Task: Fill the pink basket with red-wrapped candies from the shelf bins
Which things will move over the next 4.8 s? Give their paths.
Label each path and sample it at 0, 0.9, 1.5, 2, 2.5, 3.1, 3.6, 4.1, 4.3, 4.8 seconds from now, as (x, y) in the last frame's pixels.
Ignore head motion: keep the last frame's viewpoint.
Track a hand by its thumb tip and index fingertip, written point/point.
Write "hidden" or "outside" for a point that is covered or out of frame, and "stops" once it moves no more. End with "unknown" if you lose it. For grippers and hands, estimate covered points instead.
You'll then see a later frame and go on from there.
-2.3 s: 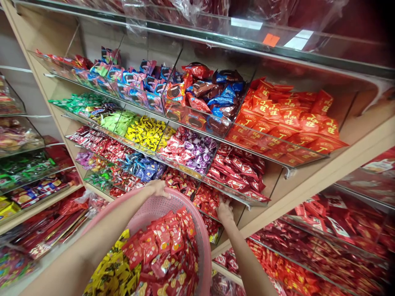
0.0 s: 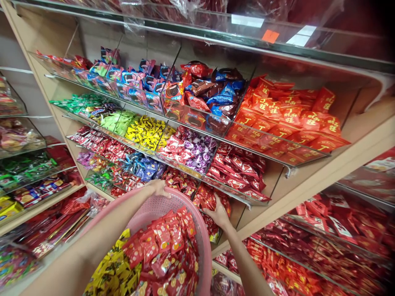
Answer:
pink plastic basket: (151, 247) (150, 251) (148, 260) stops
handful of red-wrapped candies: (210, 202) (217, 198) (151, 230) (122, 260) (125, 261) (128, 251) (127, 257) (123, 260) stops
right hand: (206, 208)/(215, 192) (213, 197)/(217, 192) (151, 237)/(156, 219) (112, 283)/(122, 246) (118, 286)/(126, 250) (127, 282)/(116, 260) (137, 276)/(129, 254) (157, 240)/(156, 231) (157, 249)/(155, 245) (161, 249)/(159, 253)

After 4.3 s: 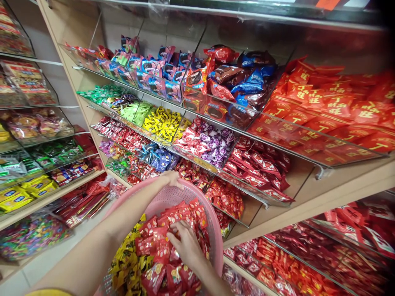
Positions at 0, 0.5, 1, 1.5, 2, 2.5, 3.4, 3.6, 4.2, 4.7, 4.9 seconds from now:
pink plastic basket: (162, 243) (162, 242) (162, 241) (162, 243) (162, 243) (161, 243) (161, 241) (162, 239) (162, 236) (164, 221) (166, 220)
right hand: (171, 234)/(169, 230) (175, 234)/(173, 238) (199, 208)/(196, 211) (161, 233)/(161, 229) (186, 212)/(187, 218) (179, 213)/(178, 218) (150, 240)/(154, 228) (151, 239)/(149, 237) (167, 210)/(164, 213) (173, 210)/(171, 205) (206, 204)/(202, 201)

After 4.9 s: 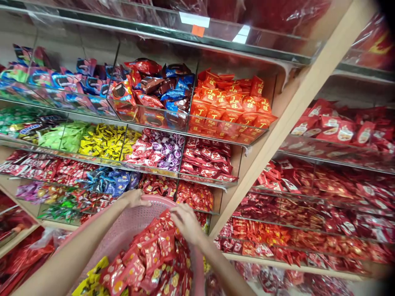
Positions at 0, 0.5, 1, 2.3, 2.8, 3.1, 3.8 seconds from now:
pink plastic basket: (136, 255) (133, 264) (136, 257) (136, 254) (134, 265) (134, 270) (132, 271)
handful of red-wrapped candies: hidden hidden hidden (183, 195) (193, 195) (167, 224) (163, 227)
right hand: (172, 216)/(169, 214) (195, 201)/(200, 193) (195, 199)/(199, 193) (178, 197)/(183, 190) (187, 195)/(192, 189) (160, 235)/(164, 215) (150, 246)/(153, 223)

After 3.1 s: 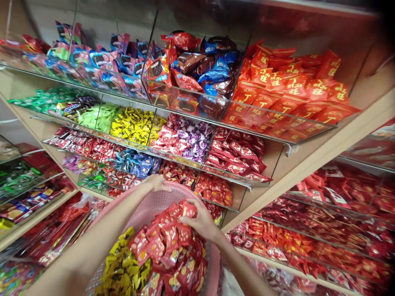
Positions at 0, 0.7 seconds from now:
right hand: (182, 219)/(185, 201) (172, 227)/(175, 207)

